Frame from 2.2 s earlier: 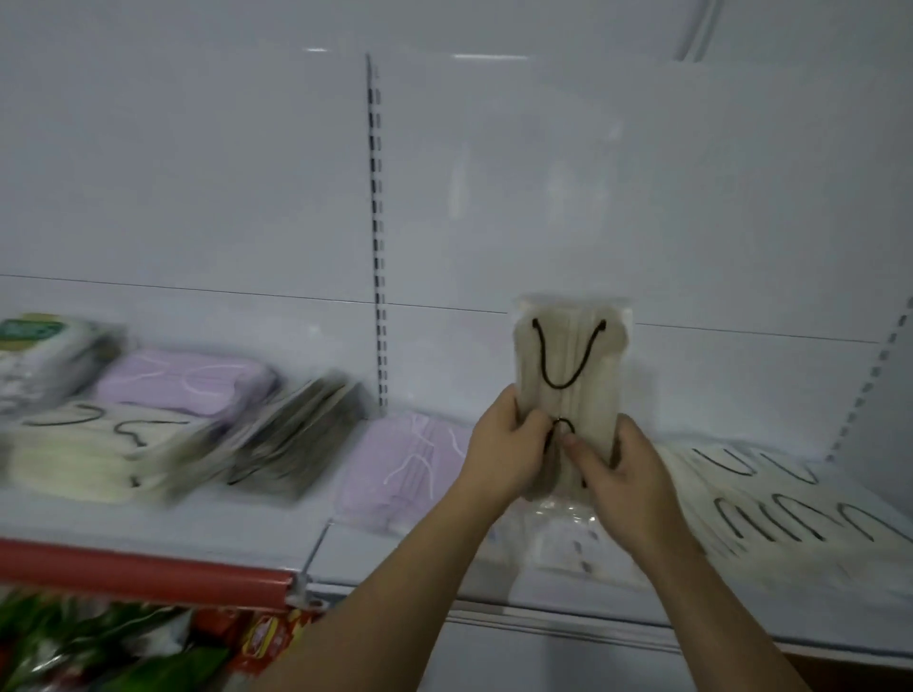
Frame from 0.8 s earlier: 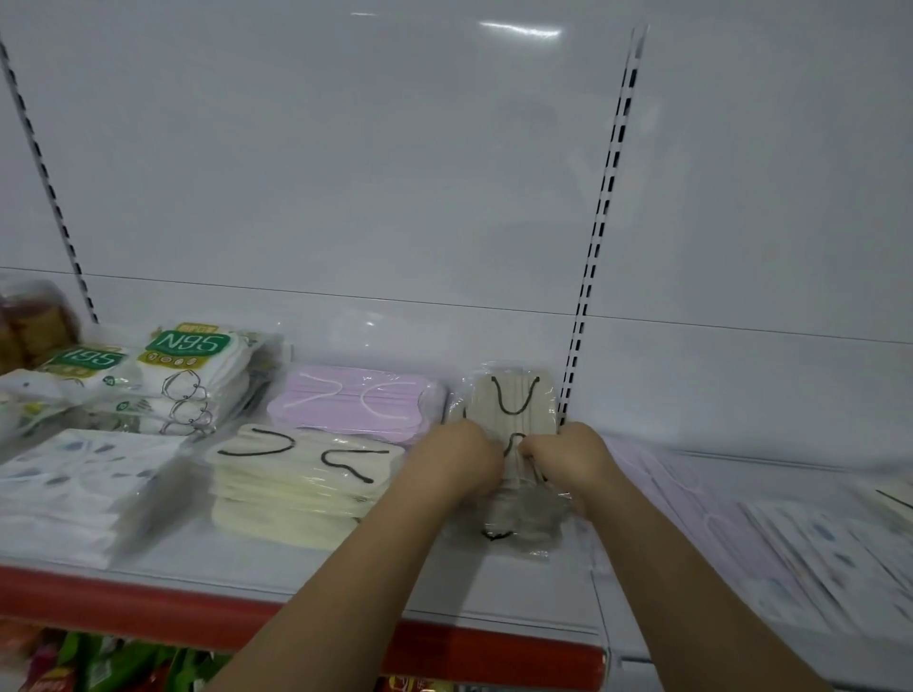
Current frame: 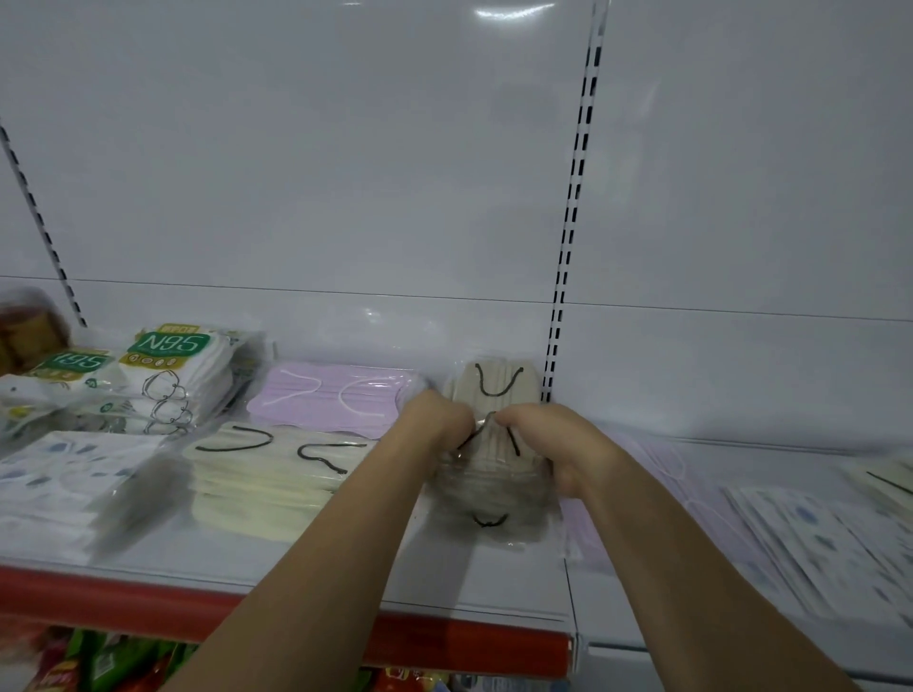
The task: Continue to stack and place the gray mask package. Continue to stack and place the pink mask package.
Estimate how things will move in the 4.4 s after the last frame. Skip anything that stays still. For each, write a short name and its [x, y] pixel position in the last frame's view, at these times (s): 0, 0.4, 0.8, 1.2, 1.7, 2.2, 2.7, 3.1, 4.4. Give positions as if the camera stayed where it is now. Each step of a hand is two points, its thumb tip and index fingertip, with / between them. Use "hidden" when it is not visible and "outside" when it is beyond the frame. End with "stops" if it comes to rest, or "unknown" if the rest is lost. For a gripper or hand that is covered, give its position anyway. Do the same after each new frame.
gray mask packages: [494, 428] [482, 428] [478, 427] [473, 429] [468, 434] [479, 434] [479, 433] [476, 431] [473, 460]
left hand: [463, 421]/[459, 420] [456, 427]/[454, 435] [459, 430]/[463, 438] [464, 377]/[434, 390] [446, 435]/[455, 430] [466, 425]/[452, 427] [464, 388]/[454, 420] [465, 398]/[459, 423] [628, 441]/[603, 420]
right hand: [493, 419]/[496, 429] [495, 388]/[486, 413] [491, 373]/[498, 405] [508, 373]/[514, 403] [477, 401]/[498, 425] [515, 420]/[505, 439] [504, 407]/[493, 424] [499, 397]/[502, 417] [689, 457]/[683, 434]

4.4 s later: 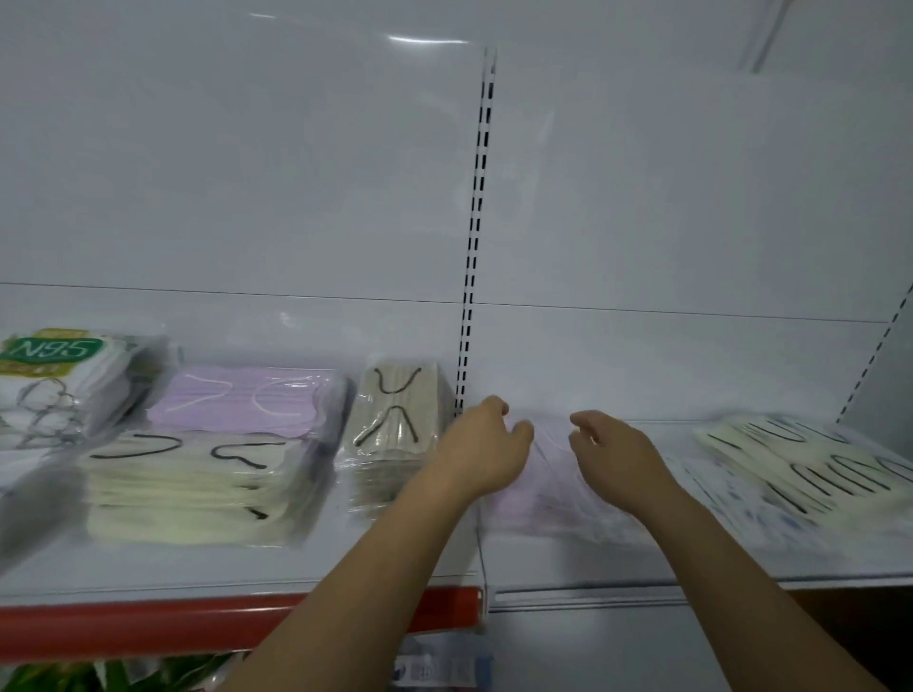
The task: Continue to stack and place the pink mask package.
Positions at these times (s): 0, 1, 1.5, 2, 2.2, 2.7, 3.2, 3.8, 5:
pink mask packages: [549, 485] [602, 444] [628, 408] [596, 400] [621, 403] [631, 415] [632, 415] [605, 416] [264, 371]
left hand: [525, 416]/[507, 402] [532, 419]/[537, 430] [548, 400]/[548, 417] [565, 424]/[557, 398] [601, 427]/[584, 397] [585, 396]/[567, 388] [620, 403]/[588, 380] [590, 409]/[569, 394] [249, 421]/[256, 364]
right hand: [576, 428]/[572, 411] [564, 479]/[553, 458] [626, 428]/[619, 411] [630, 424]/[637, 399] [603, 434]/[605, 426] [623, 440]/[631, 440] [606, 414]/[617, 397] [597, 440]/[596, 423] [323, 354]/[332, 348]

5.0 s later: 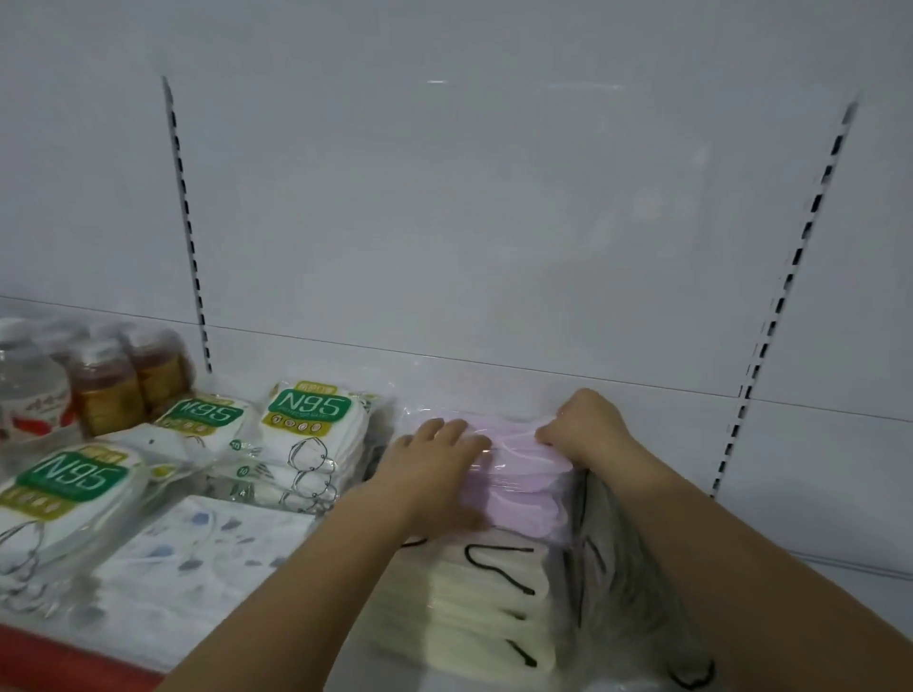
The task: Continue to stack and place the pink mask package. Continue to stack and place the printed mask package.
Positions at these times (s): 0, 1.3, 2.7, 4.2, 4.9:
printed mask packages: [840, 677] [840, 677] outside outside outside
left hand: [489, 514]/[489, 442] [550, 447]/[548, 443] outside/[861, 636] outside outside
right hand: [550, 436]/[565, 433] [587, 449]/[620, 421] outside outside outside

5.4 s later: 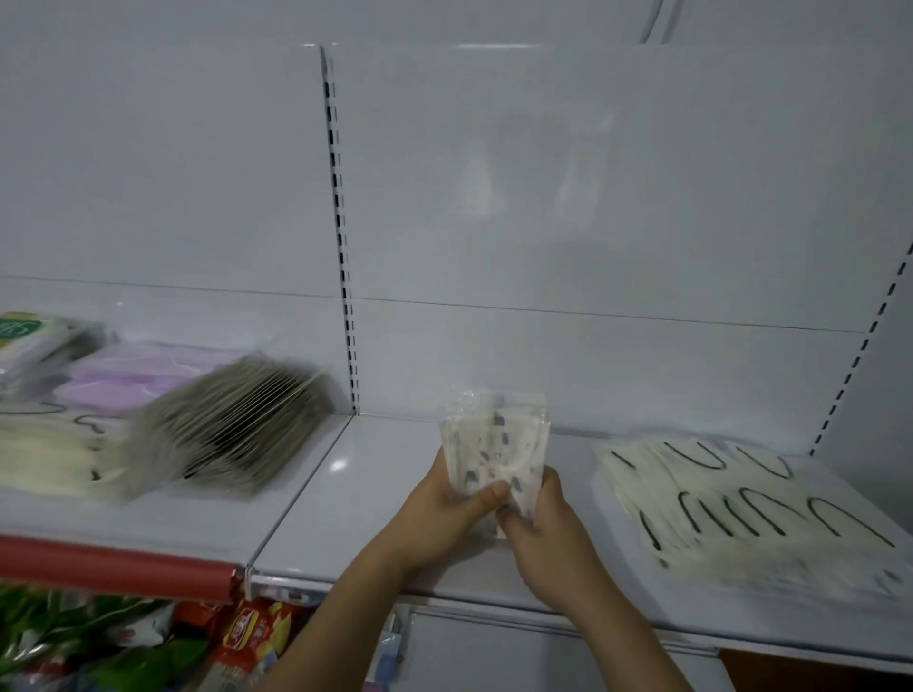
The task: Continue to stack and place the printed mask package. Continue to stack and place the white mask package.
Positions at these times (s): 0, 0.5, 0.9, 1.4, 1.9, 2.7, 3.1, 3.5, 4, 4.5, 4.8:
printed mask packages: [495, 457] [303, 473] [9, 488] outside outside outside outside stops
white mask packages with black loops: [735, 499] [735, 499] [735, 499] [735, 499] [735, 499] [735, 499] [735, 499] [735, 499] [735, 499] [711, 502] [694, 494]
left hand: [508, 480]/[494, 443] [247, 418]/[262, 397] outside outside outside outside outside [40, 463]/[43, 432] [543, 564]/[548, 528] [679, 495]/[626, 467] [668, 469]/[623, 460]
right hand: [501, 489]/[512, 469] [295, 524]/[298, 481] outside/[6, 504] outside outside outside outside [53, 529]/[102, 489] [589, 663]/[660, 618] [783, 524]/[830, 500] [729, 503]/[756, 514]

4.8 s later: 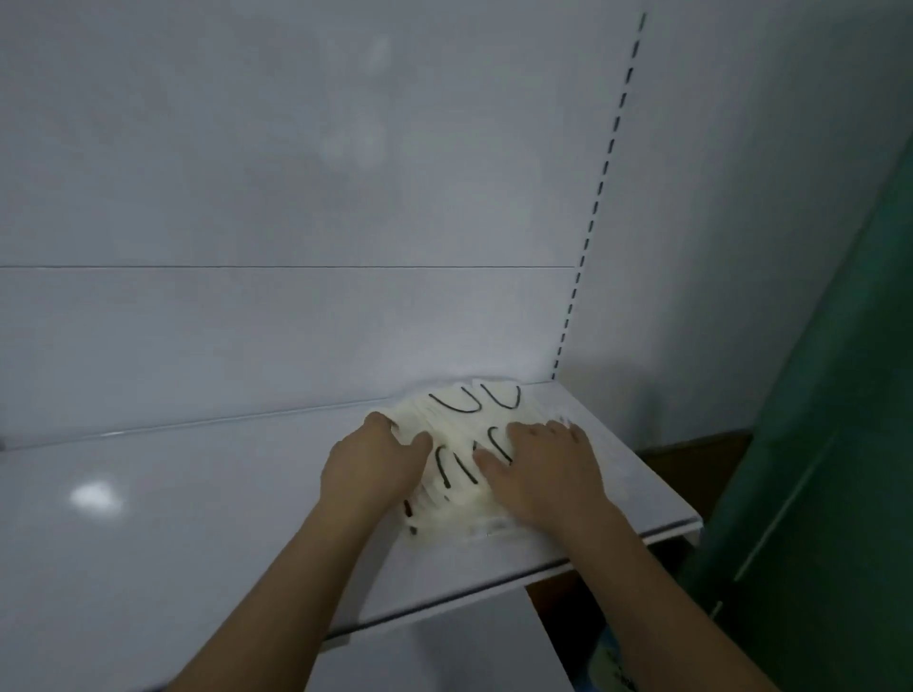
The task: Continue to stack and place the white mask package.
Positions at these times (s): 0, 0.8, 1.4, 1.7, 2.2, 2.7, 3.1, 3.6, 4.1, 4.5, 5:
white mask packages with black loops: [459, 439] [385, 444] [301, 436] [291, 408] [302, 432] [95, 446] outside outside outside outside outside
left hand: [424, 427]/[386, 424] [389, 449]/[372, 443] [306, 444]/[276, 382] [284, 410]/[247, 376] [296, 455]/[290, 407] [59, 436]/[57, 410] outside unknown
right hand: [480, 447]/[506, 447] [396, 524]/[378, 481] [298, 453]/[337, 385] [266, 452]/[321, 390] [274, 476]/[300, 440] [148, 523]/[159, 501] outside outside outside outside outside

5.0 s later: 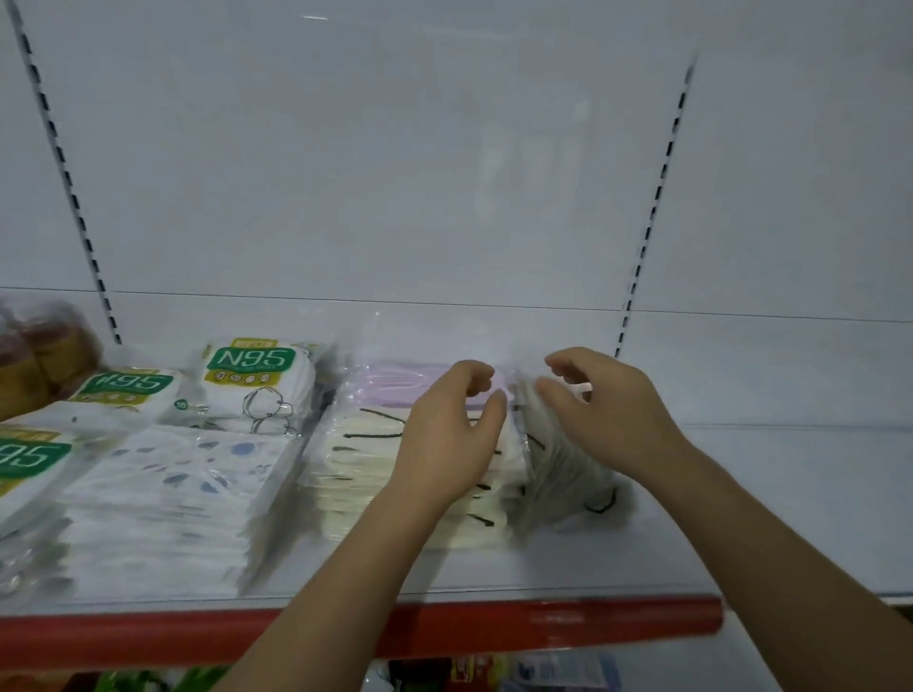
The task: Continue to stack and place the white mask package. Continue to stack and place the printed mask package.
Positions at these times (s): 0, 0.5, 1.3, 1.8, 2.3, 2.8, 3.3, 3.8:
left hand: [498, 389]/[493, 371] [760, 409]/[737, 374] outside outside outside outside outside outside
right hand: [540, 379]/[544, 360] [791, 425]/[789, 396] outside outside outside outside outside outside

